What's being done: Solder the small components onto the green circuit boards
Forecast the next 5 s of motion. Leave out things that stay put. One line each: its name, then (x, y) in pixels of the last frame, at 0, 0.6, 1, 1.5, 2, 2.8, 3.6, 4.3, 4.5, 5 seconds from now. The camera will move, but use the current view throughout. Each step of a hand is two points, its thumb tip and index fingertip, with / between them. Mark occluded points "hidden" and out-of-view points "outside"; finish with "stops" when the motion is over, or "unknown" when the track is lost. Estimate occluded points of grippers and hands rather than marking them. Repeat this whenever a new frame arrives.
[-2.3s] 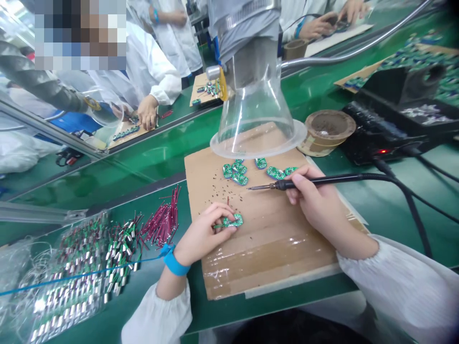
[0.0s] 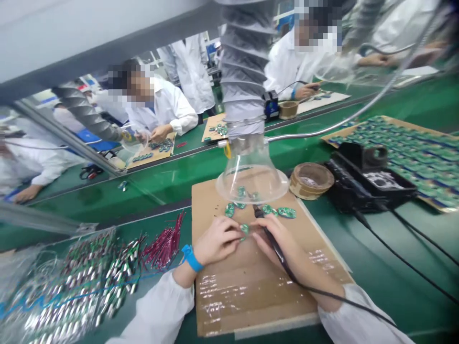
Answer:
black soldering iron: (271, 237) (249, 247) (253, 249) (244, 243) (267, 238) (266, 240) (275, 236) (274, 242) stops
green circuit board: (245, 229) (235, 245) (235, 247) (236, 241) (234, 236) stops
short red wire: hidden hidden (181, 219) (191, 223) (221, 233) (223, 237) (226, 239) stops
left hand: (238, 239)/(245, 236) (183, 220)/(183, 221) (183, 220)/(182, 225) (189, 224)/(192, 223) (224, 234)/(228, 236) (225, 237)/(226, 242) (225, 242)/(225, 248) stops
right hand: (258, 234)/(252, 227) (245, 249)/(234, 239) (243, 252)/(237, 240) (238, 242)/(226, 232) (254, 237)/(247, 230) (254, 237)/(248, 233) (264, 231)/(266, 234) (261, 240)/(261, 239) stops

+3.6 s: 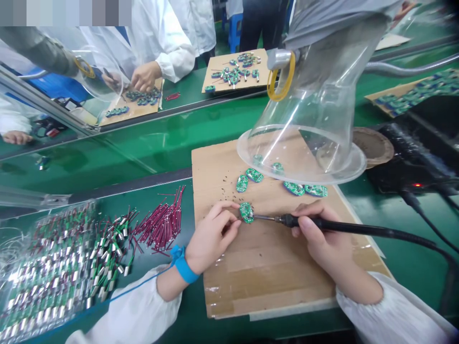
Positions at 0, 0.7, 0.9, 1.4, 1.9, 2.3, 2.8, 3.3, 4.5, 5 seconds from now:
black soldering iron: (314, 223) (306, 227) (305, 227) (305, 227) (304, 229) (303, 232) (304, 230) (303, 227) (305, 224) (301, 224)
right hand: (298, 216)/(297, 218) (286, 224)/(286, 222) (286, 224)/(286, 222) (286, 224)/(286, 222) (284, 226)/(285, 224) (285, 229)/(284, 225) (285, 226)/(285, 225) (285, 222)/(285, 222) (288, 220)/(288, 217) (285, 222)/(285, 217)

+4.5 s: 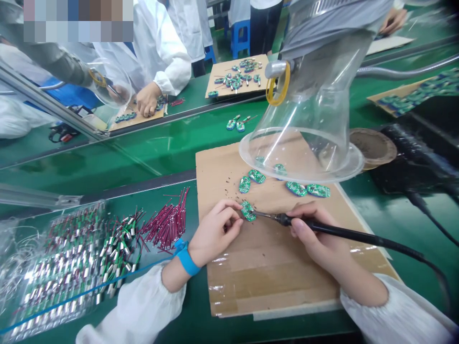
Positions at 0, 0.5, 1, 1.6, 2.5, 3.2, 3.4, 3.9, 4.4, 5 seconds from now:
black soldering iron: (307, 224) (303, 224) (305, 225) (304, 226) (306, 220) (304, 221) (302, 222) (300, 223) (300, 223) (328, 218)
green circuit board: (248, 211) (248, 212) (249, 213) (249, 213) (250, 214) (250, 217) (250, 215) (250, 220) (250, 223) (234, 231)
short red wire: (242, 216) (242, 216) (243, 218) (243, 218) (244, 219) (243, 219) (243, 219) (242, 218) (243, 220) (230, 215)
left hand: (240, 222)/(238, 227) (240, 223)/(239, 227) (241, 223)/(240, 228) (241, 223)/(240, 228) (241, 223)/(240, 228) (241, 224)/(241, 228) (242, 223)/(242, 227) (242, 223)/(240, 227) (244, 224)/(239, 227) (230, 211)/(227, 215)
right hand: (290, 220)/(290, 217) (287, 222)/(287, 217) (289, 221)/(287, 218) (286, 223)/(286, 219) (293, 221)/(293, 209) (290, 221)/(291, 209) (288, 224)/(288, 212) (286, 225)/(284, 213) (285, 226)/(282, 212) (313, 220)/(313, 208)

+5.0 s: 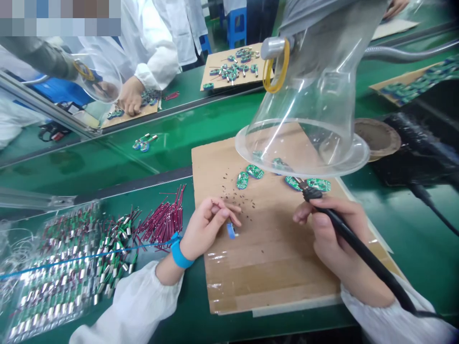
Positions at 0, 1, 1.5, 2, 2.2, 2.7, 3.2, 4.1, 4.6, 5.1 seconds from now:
black soldering iron: (330, 214) (320, 214) (307, 214) (263, 224) (229, 222) (264, 225) (283, 226) (295, 223) (304, 210) (299, 216)
green circuit board: (232, 229) (230, 229) (214, 220) (210, 220) (208, 221) (234, 223) (256, 224) (243, 218) stops
short red wire: (227, 212) (229, 207) (218, 205) (214, 200) (216, 203) (219, 211) (223, 210) (219, 208) hidden hidden
small silver cylindrical component with leads: hidden hidden hidden (119, 220) (83, 228) (208, 224) (239, 230) (224, 230) (227, 224) (227, 224)
left hand: (227, 208)/(224, 212) (231, 205)/(233, 214) (214, 197)/(221, 187) (132, 214)/(130, 217) (98, 214)/(100, 215) (220, 220)/(220, 220) (255, 226)/(253, 228) (238, 223)/(237, 226) (235, 219)/(236, 224) (235, 218)/(236, 224)
right hand: (314, 216)/(314, 204) (303, 215)/(310, 201) (292, 219)/(296, 202) (247, 231)/(248, 220) (212, 227)/(212, 216) (254, 227)/(241, 218) (262, 223)/(262, 223) (274, 222)/(270, 218) (287, 208)/(292, 211) (283, 216)/(285, 214)

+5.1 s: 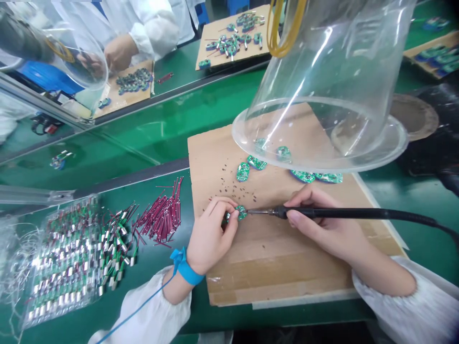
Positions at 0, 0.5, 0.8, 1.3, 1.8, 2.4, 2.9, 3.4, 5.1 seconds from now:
black soldering iron: (306, 212) (311, 209) (312, 207) (310, 216) (308, 217) (308, 212) (308, 214) (307, 214) (326, 194)
green circuit board: (241, 212) (241, 212) (240, 213) (242, 213) (242, 213) (242, 214) (242, 214) (241, 214) (71, 135)
small silver cylindrical component with leads: (226, 219) (226, 219) (223, 217) (227, 217) (227, 218) (226, 216) (226, 215) (226, 214) (85, 118)
left hand: (234, 213)/(235, 218) (234, 212)/(235, 218) (233, 212)/(235, 215) (237, 217)/(238, 221) (235, 218)/(235, 221) (237, 216)/(236, 220) (236, 215)/(236, 219) (238, 214)/(239, 218) (117, 161)/(110, 148)
right hand: (286, 212)/(289, 210) (294, 206)/(297, 207) (294, 204)/(297, 207) (290, 215)/(295, 214) (288, 218)/(293, 215) (289, 211)/(293, 211) (288, 211)/(292, 210) (287, 213)/(290, 211) (314, 193)/(315, 188)

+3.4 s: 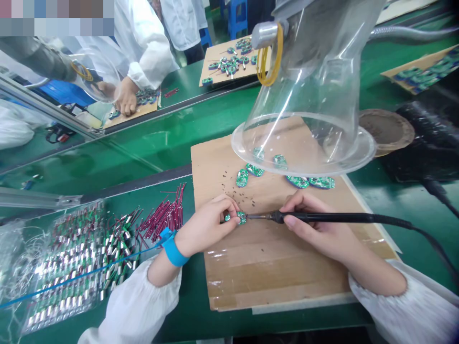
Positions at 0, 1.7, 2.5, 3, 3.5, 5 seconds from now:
black soldering iron: (301, 217) (317, 198) (293, 220) (270, 240) (290, 232) (305, 251)
green circuit board: (241, 218) (90, 144) (90, 144) (90, 144) hidden hidden
green circuit board: (242, 178) (242, 178) (259, 223) (255, 234) (245, 235) (244, 227)
small silver cylindrical component with leads: (227, 218) (105, 130) hidden hidden hidden hidden
short red wire: hidden hidden hidden (165, 197) (221, 226) (238, 232)
left hand: (238, 218)/(239, 221) (128, 167)/(123, 155) (188, 190)/(192, 186) (174, 193)/(172, 195) (221, 230)/(223, 226) (233, 233)/(232, 241)
right hand: (283, 217)/(286, 214) (307, 197)/(308, 193) (275, 221)/(269, 213) (256, 244)/(244, 230) (270, 235)/(258, 222) (289, 243)/(286, 243)

